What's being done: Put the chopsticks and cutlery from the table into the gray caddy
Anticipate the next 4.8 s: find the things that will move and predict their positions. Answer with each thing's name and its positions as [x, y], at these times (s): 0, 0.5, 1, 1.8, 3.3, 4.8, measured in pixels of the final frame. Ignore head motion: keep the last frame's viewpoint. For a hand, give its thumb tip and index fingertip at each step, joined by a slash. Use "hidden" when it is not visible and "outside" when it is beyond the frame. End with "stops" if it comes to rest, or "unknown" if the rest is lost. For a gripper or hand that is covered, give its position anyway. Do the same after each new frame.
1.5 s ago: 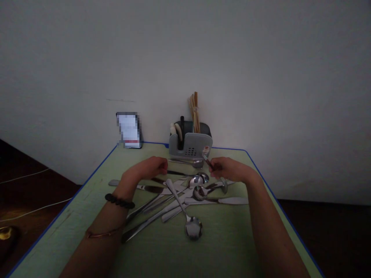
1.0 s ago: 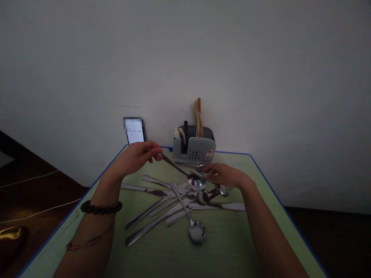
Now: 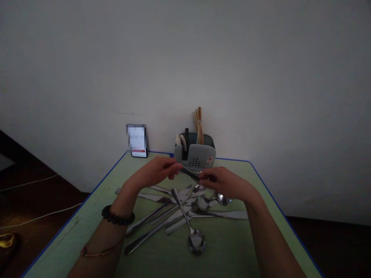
long-handled steel spoon: [200, 179] [201, 166] [197, 164] [201, 157] hidden hidden
steel table knife: [162, 190] hidden hidden hidden hidden [175, 188]
left hand: [182, 165]/[175, 175] [189, 180]/[187, 186] [184, 173]/[186, 177] [180, 164]/[168, 179] [181, 168]/[182, 145] [169, 191]/[171, 188]
right hand: [200, 182]/[201, 186] [201, 163]/[201, 162] [214, 153]/[215, 160] [217, 149]/[215, 154] unknown

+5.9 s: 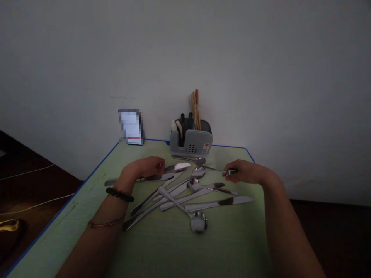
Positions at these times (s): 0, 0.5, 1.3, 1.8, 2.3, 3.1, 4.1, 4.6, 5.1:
long-handled steel spoon: [219, 170] [221, 167] [194, 164] [210, 151] [204, 153] [196, 154] [192, 120] [188, 122] [184, 124]
left hand: [161, 173]/[162, 172] [165, 173]/[166, 171] [189, 159]/[185, 161] [189, 165]/[184, 168] [191, 173]/[189, 174] [179, 161]/[178, 168] [175, 145]/[176, 129] [175, 150]/[178, 133] [176, 152]/[179, 139]
right hand: [227, 177]/[224, 177] [227, 171]/[228, 175] [195, 172]/[197, 180] [204, 152]/[203, 155] [199, 153]/[197, 157] [206, 153]/[207, 158] [191, 119]/[191, 121] unknown

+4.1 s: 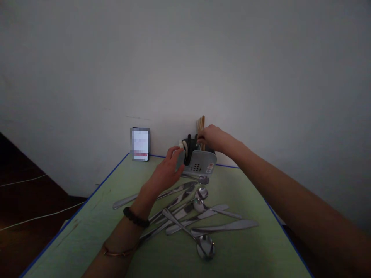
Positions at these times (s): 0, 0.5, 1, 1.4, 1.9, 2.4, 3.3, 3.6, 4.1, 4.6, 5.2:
long-handled steel spoon: [200, 144] [196, 144] [192, 145] hidden hidden hidden hidden hidden hidden hidden hidden
long-handled steel spoon: [218, 212] [218, 212] [218, 212] [218, 212] [218, 212] [206, 211] [211, 213] stops
long-handled steel spoon: [196, 178] [196, 178] [196, 178] [196, 178] [196, 178] [196, 178] [205, 188] [205, 188] [206, 191] [213, 190] [214, 189]
steel table knife: [224, 227] [224, 227] [224, 227] [224, 227] [224, 227] [219, 230] [225, 236] stops
left hand: [183, 165]/[185, 150] [183, 169]/[186, 153] [183, 171]/[186, 159] [184, 173]/[186, 162] [185, 199]/[185, 188] [184, 224]/[186, 198] [178, 217]/[185, 204] [178, 219]/[186, 207] [177, 225]/[187, 211] [175, 207]/[176, 199] [180, 225]/[178, 222]

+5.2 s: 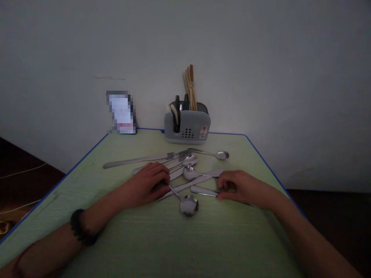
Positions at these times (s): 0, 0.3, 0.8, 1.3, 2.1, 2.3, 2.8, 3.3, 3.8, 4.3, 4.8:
long-handled steel spoon: [206, 175] [206, 173] [209, 174] [207, 176] [201, 168] [198, 172] [201, 124] [184, 97] [184, 105] [182, 108] hidden
steel table knife: [220, 195] [213, 187] [218, 187] [213, 190] stops
left hand: [170, 188]/[169, 185] [170, 187]/[168, 183] [170, 185]/[166, 184] [170, 188]/[164, 186] [166, 179]/[171, 157] [166, 175]/[174, 166] [173, 170]/[176, 154] [174, 172]/[179, 161] stops
right hand: [218, 197]/[222, 192] [211, 186]/[209, 187] [223, 182]/[225, 178] [219, 178]/[224, 181] [219, 168]/[218, 172] [215, 169]/[215, 174] [229, 111]/[220, 119] [187, 82]/[188, 91] [184, 102]/[185, 100] [182, 104]/[183, 100] [204, 147]/[203, 135]

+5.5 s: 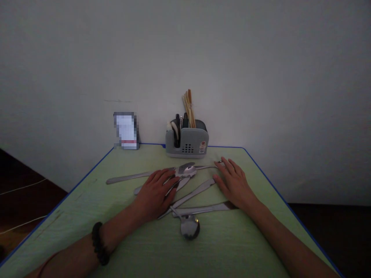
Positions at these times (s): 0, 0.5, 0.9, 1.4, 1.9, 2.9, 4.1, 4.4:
long-handled steel spoon: [179, 173] [180, 179] [181, 181] [187, 188] [205, 178] [208, 174] [202, 178] [197, 174]
left hand: [174, 188]/[180, 178] [174, 191]/[180, 186] [175, 190]/[179, 187] [177, 200]/[185, 193] [176, 197]/[182, 196] [169, 183]/[167, 171] [168, 180]/[169, 185] [162, 174]/[159, 187]
right hand: [215, 176]/[214, 164] [218, 174]/[216, 175] [206, 186]/[202, 174] [205, 185]/[200, 174] [228, 164]/[227, 165] [210, 183]/[207, 189] [219, 171]/[213, 175] [220, 167]/[215, 170]

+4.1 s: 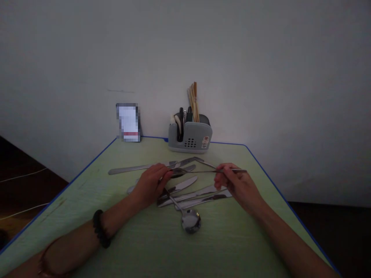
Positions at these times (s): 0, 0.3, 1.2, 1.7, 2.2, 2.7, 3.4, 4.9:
long-handled steel spoon: [206, 171] [201, 167] [186, 113] [181, 118] [177, 120] stops
long-handled steel spoon: [211, 165] [211, 165] [211, 165] [211, 165] [211, 165] [211, 165] [211, 165] [219, 154]
left hand: [171, 172]/[171, 178] [165, 166]/[162, 179] [171, 172]/[169, 180] [172, 173]/[169, 182] [172, 173]/[169, 182] [171, 176]/[172, 177] [168, 177]/[173, 168] [175, 153]/[177, 152]
right hand: [223, 166]/[216, 169] [225, 161]/[218, 164] [187, 105]/[189, 113] [179, 109]/[181, 111] [180, 113]/[179, 112] [210, 177]/[208, 166] [211, 176]/[209, 167] [219, 156]/[220, 164]

